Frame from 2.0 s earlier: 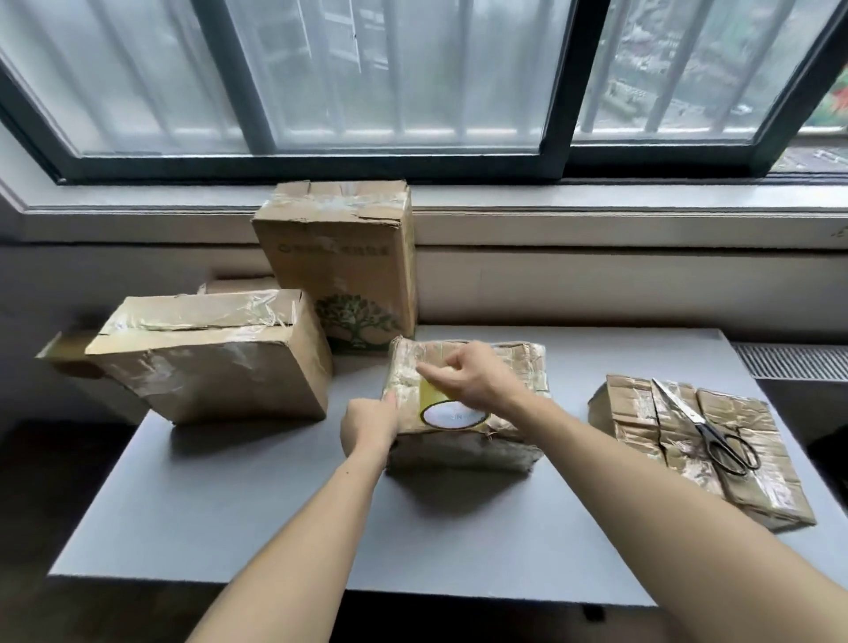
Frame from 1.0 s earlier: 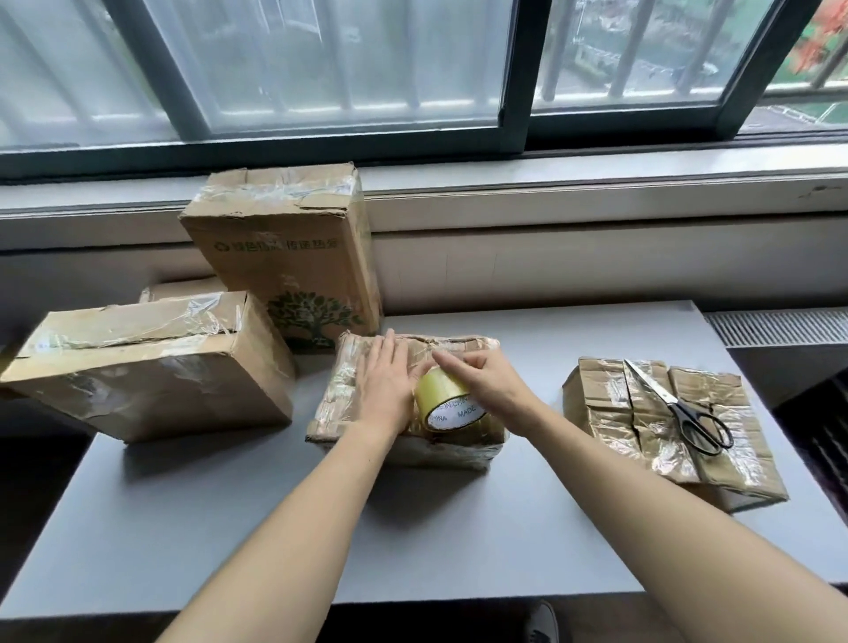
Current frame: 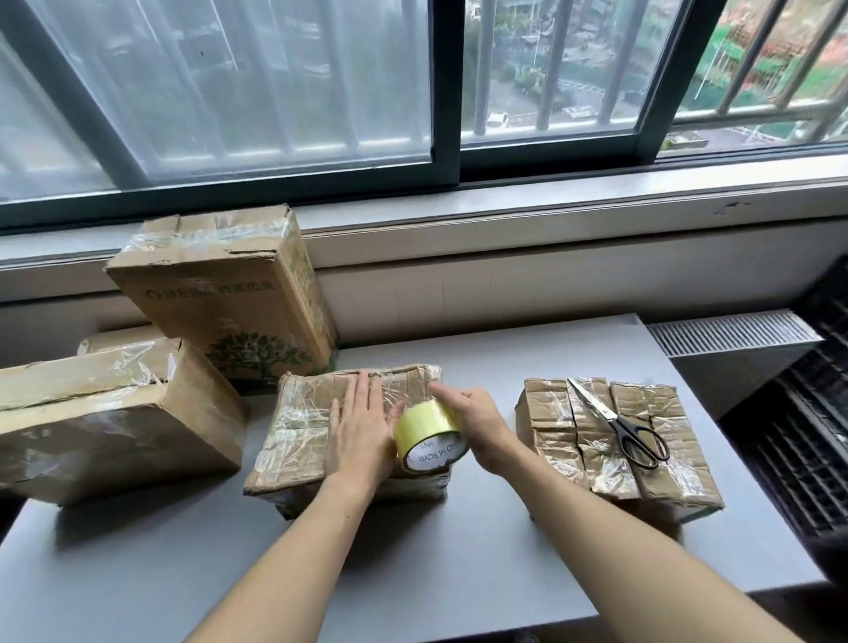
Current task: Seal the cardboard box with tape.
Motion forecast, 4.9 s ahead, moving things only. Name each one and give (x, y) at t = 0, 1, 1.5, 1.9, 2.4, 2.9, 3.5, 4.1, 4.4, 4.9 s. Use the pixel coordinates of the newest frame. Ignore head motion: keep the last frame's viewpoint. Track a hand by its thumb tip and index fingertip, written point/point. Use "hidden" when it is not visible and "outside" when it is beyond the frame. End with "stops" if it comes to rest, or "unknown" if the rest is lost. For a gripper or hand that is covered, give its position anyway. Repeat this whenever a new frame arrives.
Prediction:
worn cardboard box with white shipping label: (350, 437) (360, 437) (361, 435) (398, 403) (356, 442) (348, 450) (350, 446) (351, 439) stops
yellowish roll of packing tape: (431, 436) (469, 464) (478, 463) (478, 351) (359, 373) (306, 411) (384, 396) (432, 399) (444, 426) (430, 445)
left hand: (397, 398)/(372, 372) (454, 458)/(429, 412) (380, 462)/(393, 421) (371, 398)/(377, 351) (271, 377)/(314, 374) (295, 390)/(295, 404) (321, 350)/(314, 327) (349, 359)/(328, 340) (371, 365)/(328, 339) (411, 382)/(348, 346)
right hand: (423, 387)/(439, 413) (469, 423)/(472, 447) (473, 418)/(493, 454) (488, 300)/(497, 325) (350, 311)/(375, 351) (284, 351)/(307, 397) (354, 339)/(397, 368) (412, 348)/(451, 366) (434, 380)/(465, 397) (418, 406)/(424, 426)

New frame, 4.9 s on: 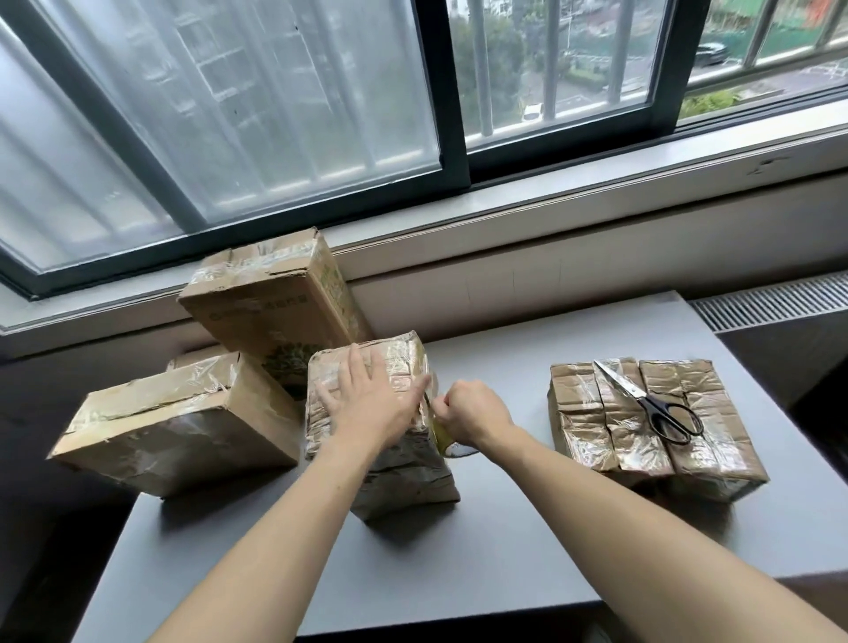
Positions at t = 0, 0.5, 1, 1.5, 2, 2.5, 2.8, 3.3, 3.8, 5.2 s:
worn cardboard box with white shipping label: (382, 427) (345, 425) (361, 421) (407, 433) (422, 439) (420, 441) (426, 436) (432, 433) (433, 428) (413, 443)
yellowish roll of packing tape: (454, 431) (411, 417) (387, 391) (354, 406) (358, 429) (412, 421) (414, 414) (496, 416) (511, 409) (528, 430)
left hand: (427, 371)/(372, 345) (355, 389)/(290, 374) (343, 372)/(298, 376) (324, 405)/(331, 428) (337, 448)/(344, 444) (360, 396)/(357, 381) (387, 404)/(372, 370) (395, 398)/(369, 372) (479, 375)/(469, 349) (482, 393)/(465, 356)
right hand: (440, 395)/(449, 414) (411, 370)/(437, 396) (386, 343)/(381, 371) (328, 361)/(349, 396) (328, 395)/(360, 410) (376, 390)/(413, 404) (398, 371)/(407, 400) (466, 388)/(492, 393) (504, 366)/(511, 387) (531, 369)/(535, 394)

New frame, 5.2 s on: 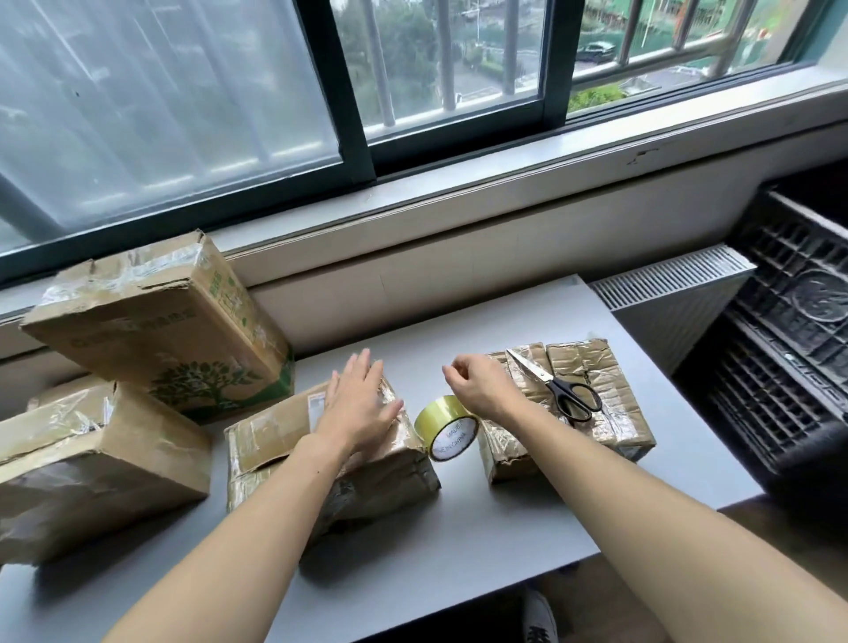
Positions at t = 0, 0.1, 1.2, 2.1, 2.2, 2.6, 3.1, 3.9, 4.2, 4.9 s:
worn cardboard box with white shipping label: (331, 457) (333, 451) (333, 486) stops
yellowish roll of packing tape: (447, 428) (447, 428) (423, 414) (429, 412) (430, 403) (427, 382) (425, 369) (426, 369) (430, 376) (442, 311)
black-handled scissors: (556, 387) (556, 387) (461, 384) (447, 397) (448, 389) (460, 413) (475, 437) (444, 420) (442, 423) (490, 377)
left hand: (399, 396)/(380, 358) (416, 393)/(413, 373) (418, 404)/(403, 404) (418, 409)/(422, 405) (421, 399)/(424, 400) (414, 385)/(420, 384) (408, 378)/(415, 373) (410, 377)/(415, 369) (413, 380)/(418, 372) (427, 324)/(427, 315)
right hand: (444, 366)/(451, 390) (465, 361)/(468, 376) (441, 399)/(452, 406) (423, 424)/(433, 400) (426, 416)/(433, 393) (439, 437)/(465, 421) (457, 450)/(483, 445) (434, 436)/(454, 429) (435, 442)/(455, 433) (491, 392)/(487, 395)

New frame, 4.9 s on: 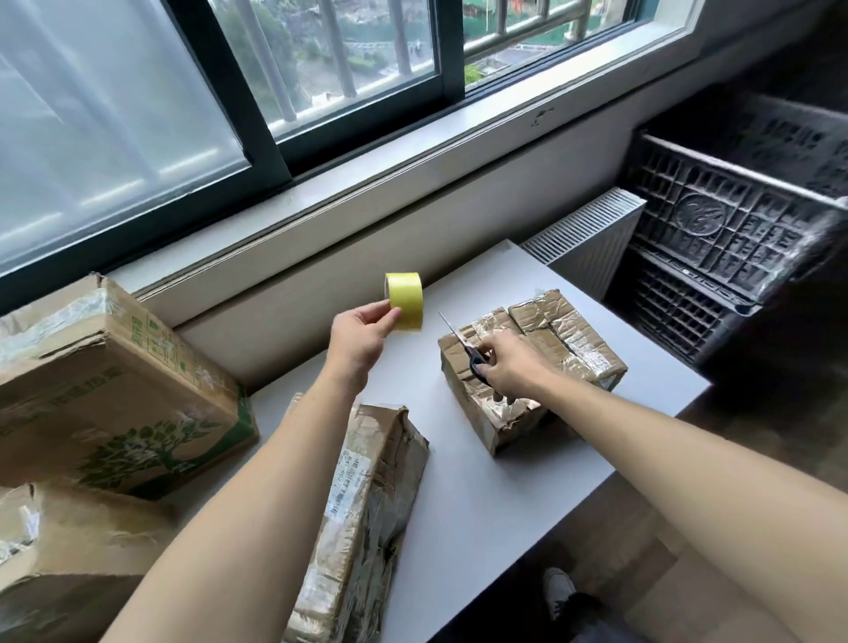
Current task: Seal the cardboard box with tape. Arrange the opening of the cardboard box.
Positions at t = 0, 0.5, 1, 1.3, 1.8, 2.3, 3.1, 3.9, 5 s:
worn cardboard box with white shipping label: (347, 517) (347, 517) (347, 517) (352, 506) (326, 522) (335, 495) (335, 485) (354, 469) (351, 474)
yellowish roll of packing tape: (404, 300) (493, 333) (501, 339) stops
black-handled scissors: (470, 351) (549, 325) stops
left hand: (397, 315)/(392, 306) (502, 342)/(502, 336) (420, 365)/(421, 361) (326, 457)/(299, 434) (303, 492)/(217, 520) (293, 488)/(194, 515) (267, 501)/(252, 546) (311, 464)/(263, 424) (301, 476)/(242, 440)
right hand: (476, 364)/(474, 369) (567, 339)/(564, 337) (471, 340)/(467, 346) (381, 399)/(378, 393) (359, 422)/(390, 426) (382, 427)/(407, 429) (368, 418)/(400, 413) (390, 427)/(382, 390) (389, 428)/(394, 398)

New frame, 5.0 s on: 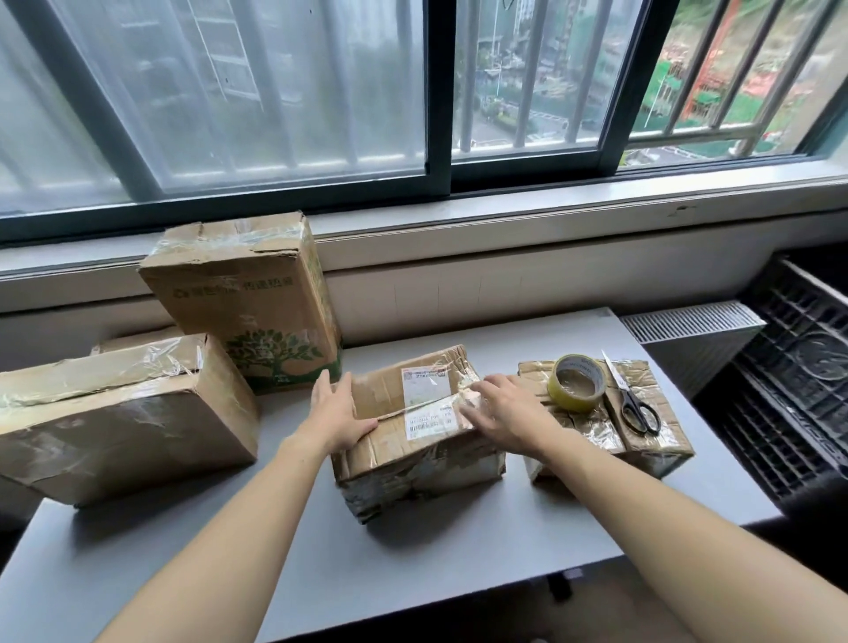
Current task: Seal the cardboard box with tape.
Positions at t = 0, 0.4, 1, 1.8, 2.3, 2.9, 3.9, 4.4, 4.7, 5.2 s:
worn cardboard box with white shipping label: (413, 432) (419, 430) (422, 431) (422, 431) (422, 431) (422, 431) (433, 426) stops
yellowish roll of packing tape: (576, 383) (575, 379) (469, 334) (408, 363) (383, 367) (402, 380) (421, 384) (428, 390) (448, 381) (450, 383)
left hand: (377, 415)/(344, 369) (399, 387)/(379, 363) (486, 339)/(446, 306) (409, 345)/(410, 340) (317, 331)/(327, 335) (289, 438)/(294, 447) (383, 351)/(386, 353) (393, 362)/(380, 383) (399, 363)/(375, 383) (424, 355)/(406, 378)
right hand: (462, 405)/(471, 387) (560, 395)/(566, 381) (497, 345)/(495, 342) (408, 337)/(404, 349) (365, 361)/(386, 377) (356, 368)/(390, 371) (391, 361)/(426, 380) (405, 346)/(437, 368) (423, 346)/(456, 360) (437, 336)/(459, 358)

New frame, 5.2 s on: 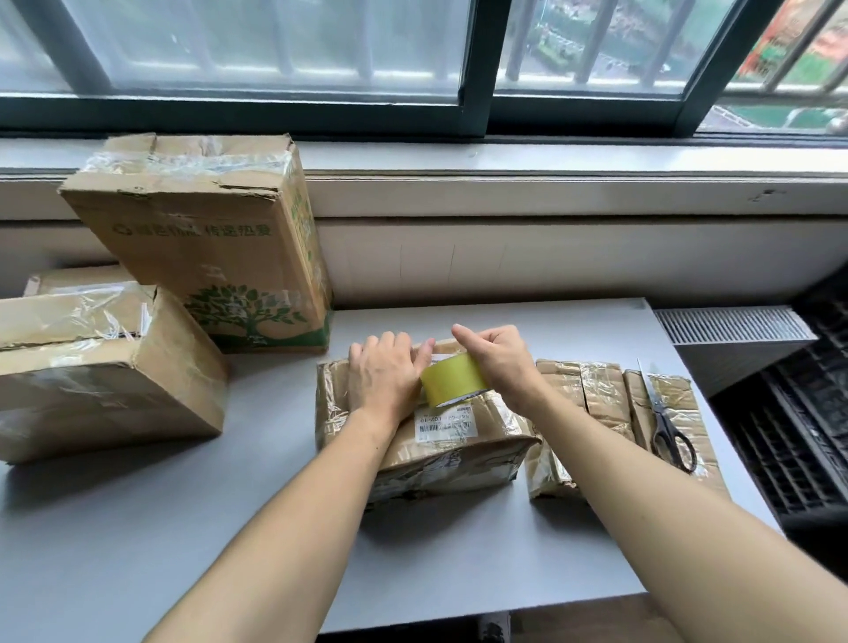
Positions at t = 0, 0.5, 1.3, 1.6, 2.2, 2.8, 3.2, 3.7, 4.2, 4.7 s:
worn cardboard box with white shipping label: (421, 424) (423, 416) (419, 415) (398, 425) (396, 424) (412, 411) (408, 416) (405, 409) (402, 409) (401, 401)
yellowish roll of packing tape: (454, 379) (524, 365) (531, 381) (489, 391) (501, 390) (412, 340) (394, 346) (475, 335) (461, 331) (485, 385)
left hand: (428, 344)/(402, 366) (429, 334)/(408, 352) (468, 326)/(453, 353) (462, 337)/(429, 361) (454, 342)/(444, 352) (338, 302)/(342, 327) (352, 293)/(332, 344) (351, 278)/(347, 314) (403, 307)/(391, 324) (425, 297)/(396, 324)
right hand: (448, 326)/(472, 359) (488, 320)/(531, 341) (515, 337)/(539, 364) (483, 350)/(486, 372) (493, 349)/(522, 377) (382, 271)/(439, 314) (362, 274)/(405, 319) (431, 282)/(478, 304) (449, 273)/(470, 299) (472, 349)/(502, 372)

